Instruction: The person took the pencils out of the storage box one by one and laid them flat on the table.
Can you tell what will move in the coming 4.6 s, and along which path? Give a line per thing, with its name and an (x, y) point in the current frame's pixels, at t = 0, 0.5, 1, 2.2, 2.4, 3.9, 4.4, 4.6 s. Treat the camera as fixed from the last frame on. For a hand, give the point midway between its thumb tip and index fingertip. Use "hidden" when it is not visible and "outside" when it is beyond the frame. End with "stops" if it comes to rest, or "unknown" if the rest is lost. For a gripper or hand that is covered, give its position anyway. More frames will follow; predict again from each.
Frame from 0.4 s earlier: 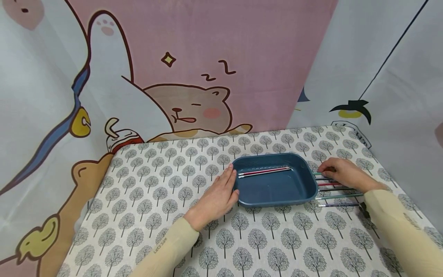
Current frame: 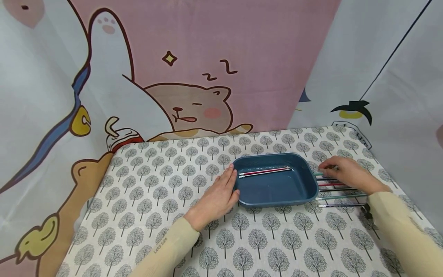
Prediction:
black pencil: (265, 173) (265, 173) (265, 173) (265, 173) (265, 173) (268, 187) stops
right hand: (327, 170) (319, 161) (293, 168) (259, 176) (258, 177) (263, 188) stops

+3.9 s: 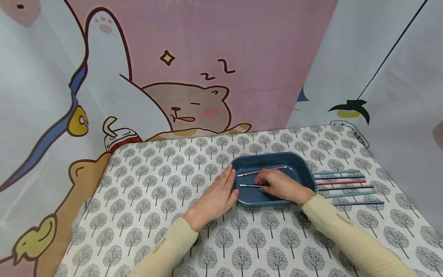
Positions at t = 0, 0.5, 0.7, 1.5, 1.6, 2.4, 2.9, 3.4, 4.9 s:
black pencil: (267, 186) (267, 187) (267, 185) (272, 175) (274, 174) (292, 173) (310, 177) (330, 186) (348, 211)
right hand: (262, 187) (262, 188) (262, 186) (269, 177) (271, 175) (291, 173) (312, 179) (331, 187) (350, 212)

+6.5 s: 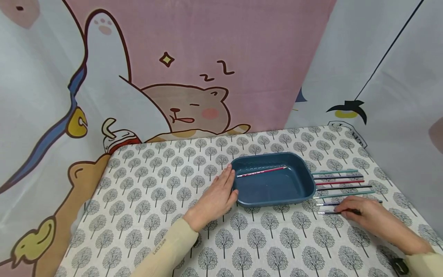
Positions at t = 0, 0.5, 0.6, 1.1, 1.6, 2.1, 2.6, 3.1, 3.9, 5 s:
right hand: (345, 214) (350, 205) (349, 201) (328, 183) (294, 171) (272, 163) (257, 164) (253, 167) (254, 175) (259, 178)

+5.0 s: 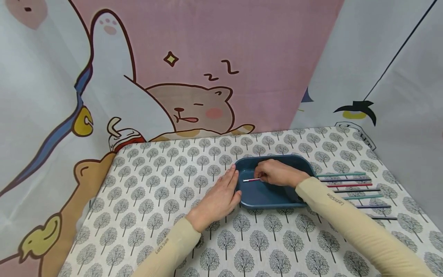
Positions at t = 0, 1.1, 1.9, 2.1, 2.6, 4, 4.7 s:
red patterned pencil: (269, 178) (271, 170) (276, 161) (281, 160) (295, 167) (358, 212) (361, 225)
right hand: (262, 179) (265, 170) (271, 162) (276, 161) (292, 167) (352, 215) (356, 227)

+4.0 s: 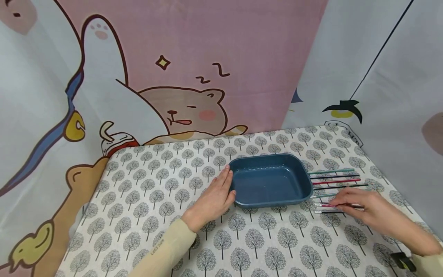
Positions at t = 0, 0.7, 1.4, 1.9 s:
red patterned pencil: (347, 206) (350, 218) stops
right hand: (341, 209) (345, 221) (343, 225) (344, 221)

